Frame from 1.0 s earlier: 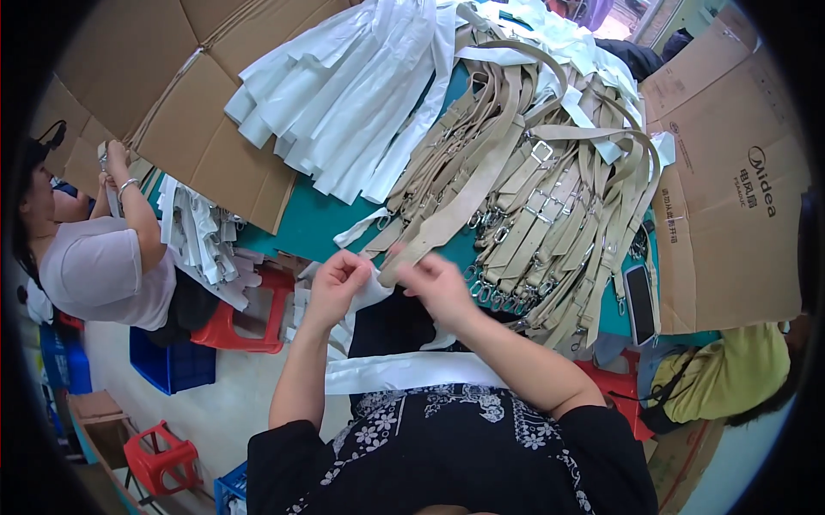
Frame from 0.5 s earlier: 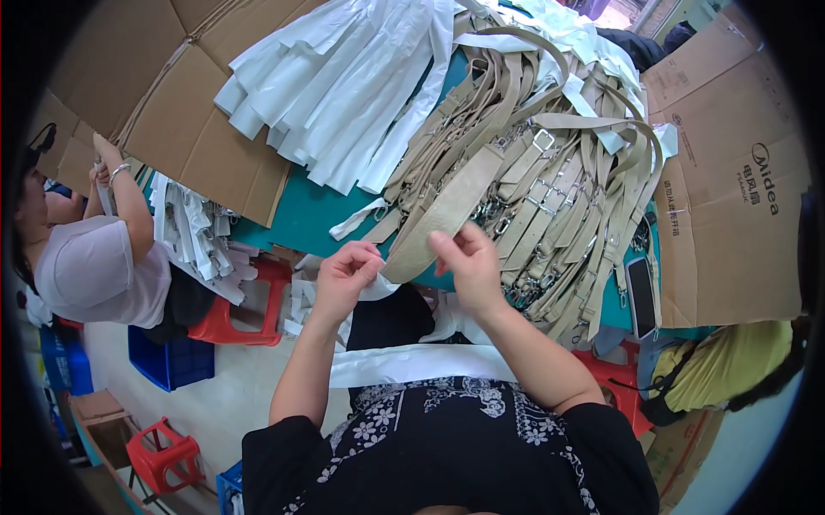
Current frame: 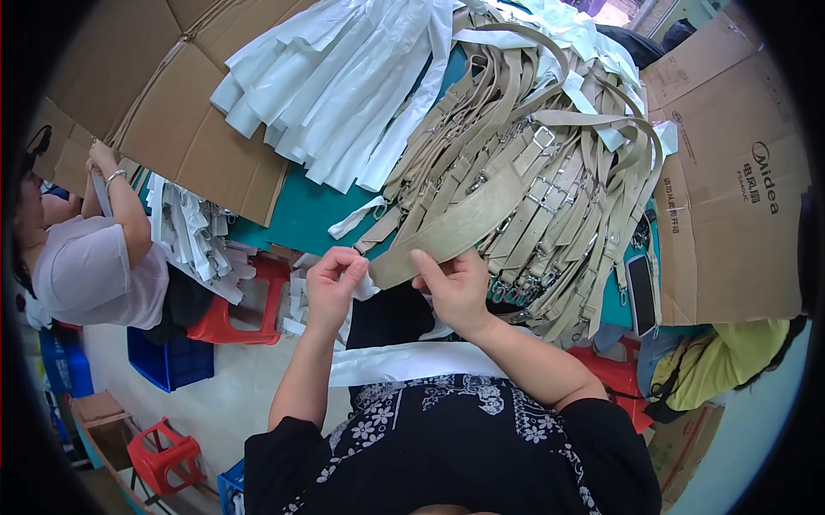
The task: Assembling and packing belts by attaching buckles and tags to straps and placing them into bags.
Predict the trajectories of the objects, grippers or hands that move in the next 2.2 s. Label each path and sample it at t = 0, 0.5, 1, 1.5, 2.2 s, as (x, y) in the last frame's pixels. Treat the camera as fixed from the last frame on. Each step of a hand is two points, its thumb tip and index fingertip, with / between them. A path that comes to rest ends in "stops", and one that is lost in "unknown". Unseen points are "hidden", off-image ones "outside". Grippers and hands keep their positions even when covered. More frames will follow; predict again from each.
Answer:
beige strap with metal buckle: (470, 219) (473, 219) (468, 221) (473, 224) (465, 263)
left hand: (363, 264)/(362, 268) (367, 258)/(367, 260) (366, 265)/(377, 235) (377, 287)/(368, 298) (382, 309)/(373, 321)
right hand: (422, 251)/(427, 242) (431, 246)/(435, 238) (408, 265)/(404, 254) (420, 243)/(396, 252) (405, 280)/(396, 267)

